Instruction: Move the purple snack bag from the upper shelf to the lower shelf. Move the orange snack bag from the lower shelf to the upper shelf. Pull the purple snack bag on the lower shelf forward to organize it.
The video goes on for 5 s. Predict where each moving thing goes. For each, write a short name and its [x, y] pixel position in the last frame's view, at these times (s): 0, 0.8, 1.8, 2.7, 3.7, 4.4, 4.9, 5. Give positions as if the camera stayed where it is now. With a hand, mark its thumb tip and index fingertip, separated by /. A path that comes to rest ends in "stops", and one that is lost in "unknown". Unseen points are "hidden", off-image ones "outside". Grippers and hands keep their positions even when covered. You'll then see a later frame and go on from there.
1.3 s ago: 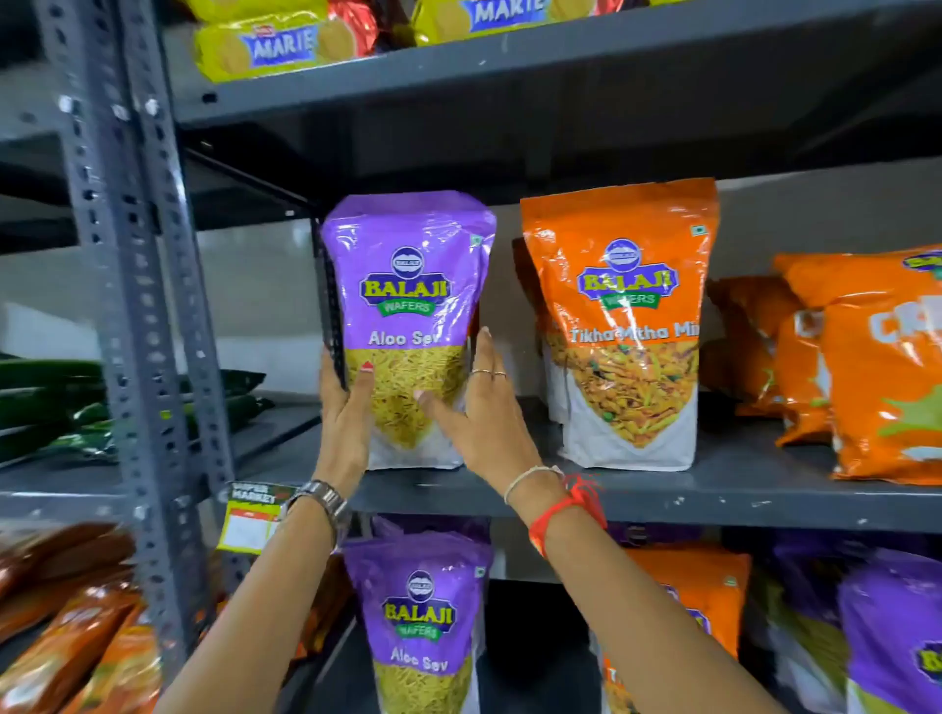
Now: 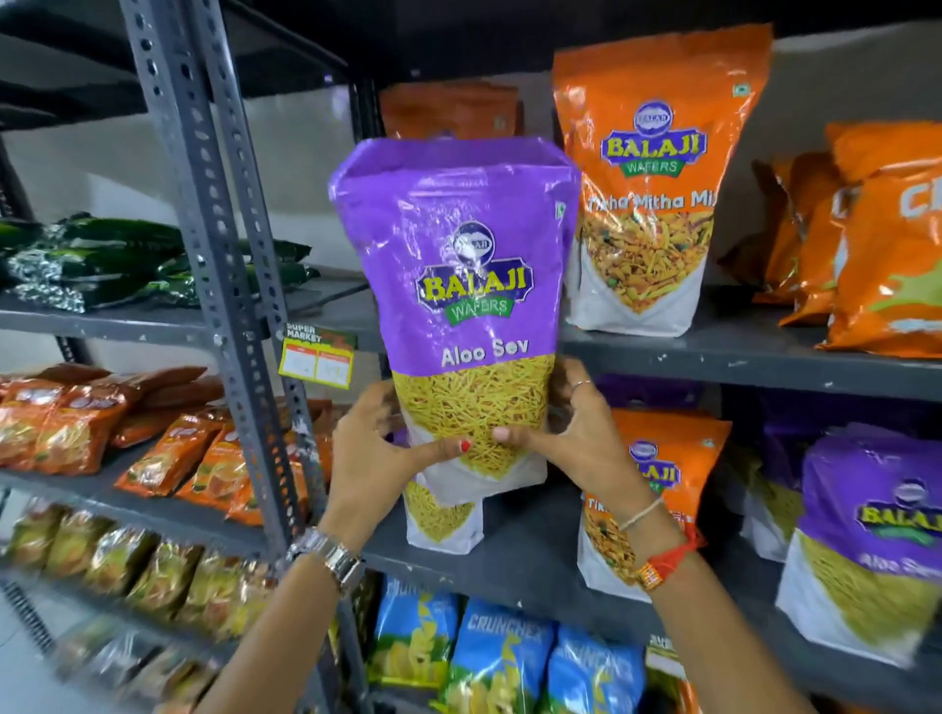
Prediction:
purple Balaji Aloo Sev bag: [461, 317] [519, 484] [499, 454] [499, 454] [499, 454] [499, 454] [499, 454] [516, 472]
orange Balaji Tikha Mitha Mix bag: [656, 498] [656, 498] [639, 485] [604, 414] [417, 176] [429, 290] stops
left hand: [469, 444]/[430, 394] [522, 573]/[469, 547] [637, 549]/[578, 502] [565, 507]/[548, 458] [405, 248]/[388, 227] [391, 269]/[359, 241] [482, 519]/[471, 507] [496, 529]/[482, 508]
right hand: [490, 439]/[525, 368] [535, 570]/[550, 516] [622, 561]/[675, 525] [604, 529]/[650, 493] [430, 256]/[464, 235] [466, 299]/[488, 267] [559, 505]/[577, 479] [552, 506]/[568, 479]

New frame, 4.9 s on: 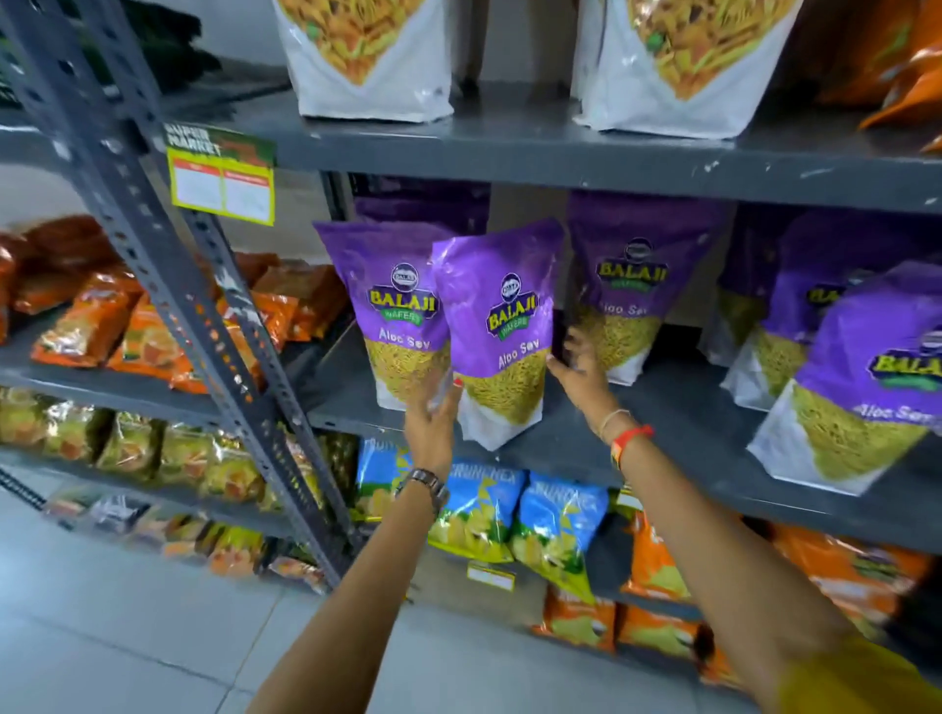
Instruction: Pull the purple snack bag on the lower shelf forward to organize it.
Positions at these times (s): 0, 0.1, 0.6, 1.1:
purple Balaji Aloo Sev bag: [500, 331] [508, 330] [548, 314] [682, 310]
left hand: [458, 384]/[445, 371] [475, 394]/[458, 371] [475, 379]/[463, 361] [571, 368]/[562, 354]
right hand: [542, 366]/[562, 338] [534, 367]/[552, 338] [532, 369]/[544, 352] [630, 379]/[646, 375]

